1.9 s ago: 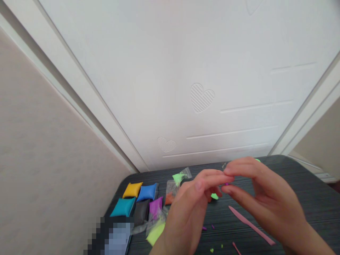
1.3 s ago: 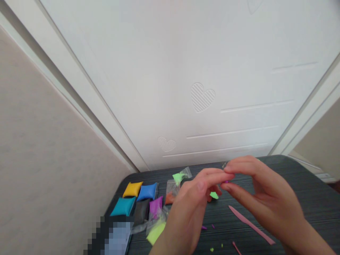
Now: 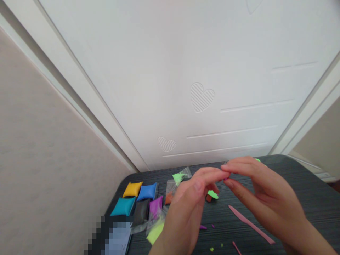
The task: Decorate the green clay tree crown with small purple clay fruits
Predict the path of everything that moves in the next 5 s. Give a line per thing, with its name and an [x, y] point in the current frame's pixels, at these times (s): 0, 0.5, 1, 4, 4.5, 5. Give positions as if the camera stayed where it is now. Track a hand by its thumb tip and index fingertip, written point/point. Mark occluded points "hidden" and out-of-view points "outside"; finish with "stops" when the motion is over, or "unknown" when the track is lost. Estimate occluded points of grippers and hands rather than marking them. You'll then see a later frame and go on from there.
small purple clay ball: [225, 178] [226, 181] [226, 179] outside hidden hidden
left hand: [199, 179]/[229, 175] [202, 182]/[232, 177] [204, 184]/[233, 177] unknown
right hand: [230, 183]/[223, 172] [228, 186]/[224, 174] [227, 184]/[224, 173] outside outside [261, 198]/[255, 190]

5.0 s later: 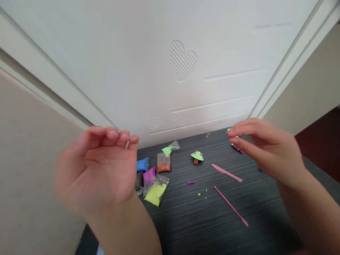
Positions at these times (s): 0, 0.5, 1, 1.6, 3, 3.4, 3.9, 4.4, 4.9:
small purple clay ball: hidden hidden hidden [207, 149] [215, 153] [214, 154] [215, 151] [214, 145] [211, 142]
left hand: [77, 137]/[95, 134] [191, 133]/[199, 128] [195, 133]/[199, 131] [191, 132]/[195, 131] [198, 134]/[200, 129] [198, 135]/[199, 128] [196, 135]/[200, 126] [189, 135]/[202, 122] [186, 134]/[201, 124]
right hand: [232, 142]/[228, 136] [204, 133]/[199, 125] [201, 141]/[196, 131] [201, 140]/[200, 137] [205, 142]/[197, 129] [204, 141]/[196, 130] [204, 141]/[197, 128] [203, 135]/[196, 122] [201, 135]/[196, 124]

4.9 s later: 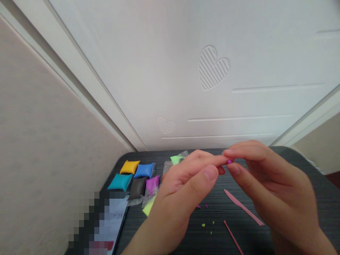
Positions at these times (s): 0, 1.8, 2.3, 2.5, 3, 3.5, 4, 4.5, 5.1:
small purple clay ball: [229, 162] hidden hidden [190, 134] [227, 147] [207, 139] [205, 138] [192, 136] [199, 136]
left hand: [211, 171]/[236, 161] [225, 149]/[226, 155] unknown
right hand: [229, 170]/[226, 156] [228, 165]/[223, 140] [292, 123]/[292, 116] [280, 124]/[280, 117] [271, 126]/[269, 119] [268, 125]/[267, 119] [260, 129]/[259, 123] [260, 129]/[258, 123] [256, 129]/[254, 124]

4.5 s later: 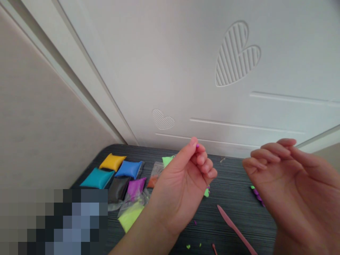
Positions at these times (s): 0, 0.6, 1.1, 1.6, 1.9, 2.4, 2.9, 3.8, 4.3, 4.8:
small purple clay ball: [198, 145] [208, 148] [216, 152] [217, 154] [217, 157] [224, 161] hidden hidden hidden hidden
left hand: [194, 141]/[202, 150] [202, 147]/[213, 147] [211, 151]/[218, 150] [211, 151]/[220, 157] [211, 149]/[224, 162] [217, 156]/[225, 162] [221, 160]/[231, 164] [211, 150]/[223, 158] [177, 168]/[193, 195] [192, 184]/[184, 186]
right hand: [291, 152]/[290, 143] [287, 152]/[285, 143] [285, 151]/[281, 143] [283, 153]/[281, 143] [278, 157]/[275, 150] [242, 173]/[237, 159] [237, 175]/[233, 159] [240, 170]/[236, 161] [298, 222]/[282, 208] unknown

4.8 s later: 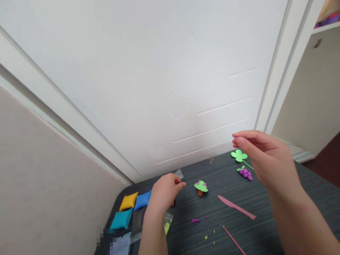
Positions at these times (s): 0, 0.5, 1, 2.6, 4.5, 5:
small purple clay ball: hidden [265, 128] [254, 130] [278, 122] hidden [219, 176]
green clay tree with purple fruits: [201, 187] [201, 187] [201, 187] [191, 165] hidden [191, 156]
left hand: [185, 183]/[182, 188] [191, 193]/[189, 192] [188, 184]/[187, 185] [192, 172]/[190, 164] unknown
right hand: [237, 142]/[235, 136] [266, 129]/[265, 124] [258, 130]/[252, 132] [281, 122]/[279, 122] unknown

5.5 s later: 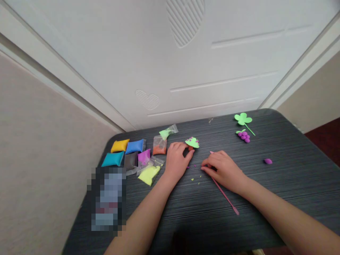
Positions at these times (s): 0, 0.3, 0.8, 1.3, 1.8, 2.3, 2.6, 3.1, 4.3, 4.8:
left hand: [192, 151]/[191, 149] [194, 152]/[192, 149] [194, 153]/[192, 150] [190, 167]/[191, 166] [194, 182]/[196, 181] [190, 177]/[191, 176] [191, 176]/[190, 175] [189, 174]/[191, 174] [195, 176]/[201, 172] [193, 175]/[200, 175]
right hand: [204, 169]/[203, 169] [205, 168]/[204, 168] [214, 158]/[211, 154] [214, 160]/[210, 157] [213, 162]/[210, 158] [213, 163]/[209, 159] [213, 164]/[209, 160] [211, 167]/[207, 161] [203, 176]/[200, 174] [202, 179]/[201, 178]

